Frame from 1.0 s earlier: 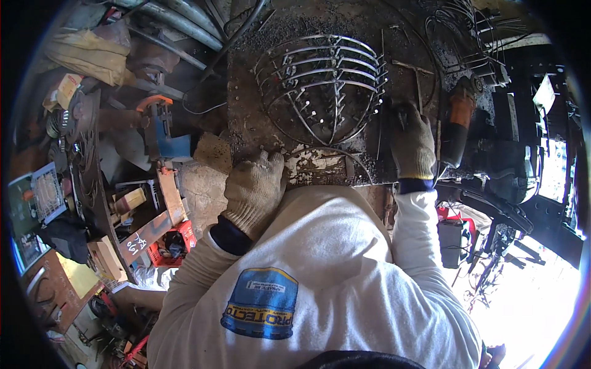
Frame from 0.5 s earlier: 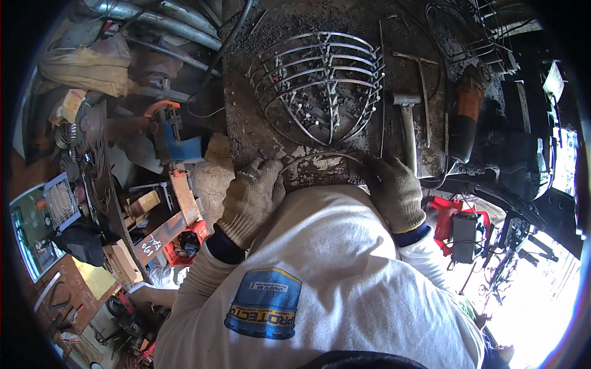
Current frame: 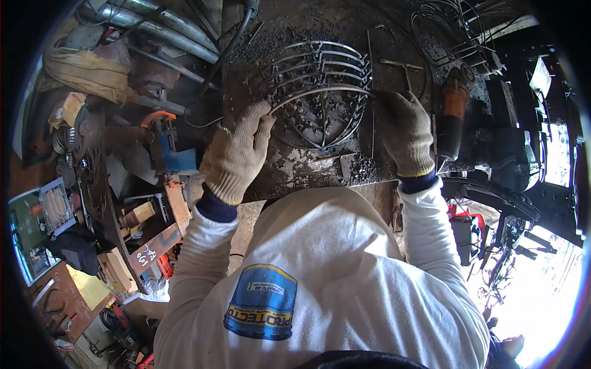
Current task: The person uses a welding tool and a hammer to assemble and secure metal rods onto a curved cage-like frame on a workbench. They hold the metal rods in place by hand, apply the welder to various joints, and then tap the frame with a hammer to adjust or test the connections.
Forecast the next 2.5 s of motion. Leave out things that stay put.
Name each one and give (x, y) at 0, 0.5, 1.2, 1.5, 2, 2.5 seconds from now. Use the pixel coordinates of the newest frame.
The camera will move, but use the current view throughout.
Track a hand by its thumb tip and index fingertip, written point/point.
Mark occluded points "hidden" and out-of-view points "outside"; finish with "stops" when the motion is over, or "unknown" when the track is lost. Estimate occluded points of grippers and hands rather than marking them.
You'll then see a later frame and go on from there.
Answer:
curved metal rod: (320, 89) (319, 98) (314, 102) stops
left hand: (270, 120)/(264, 108) (268, 122)/(266, 110) (231, 126)/(233, 116) (241, 132)/(241, 123) (261, 133)/(258, 125) (263, 130)/(258, 123)
right hand: (376, 104)/(376, 96) (370, 108)/(369, 101) (414, 104)/(411, 96) (392, 111)/(391, 101) (370, 107)/(370, 102) (369, 109)/(371, 104)

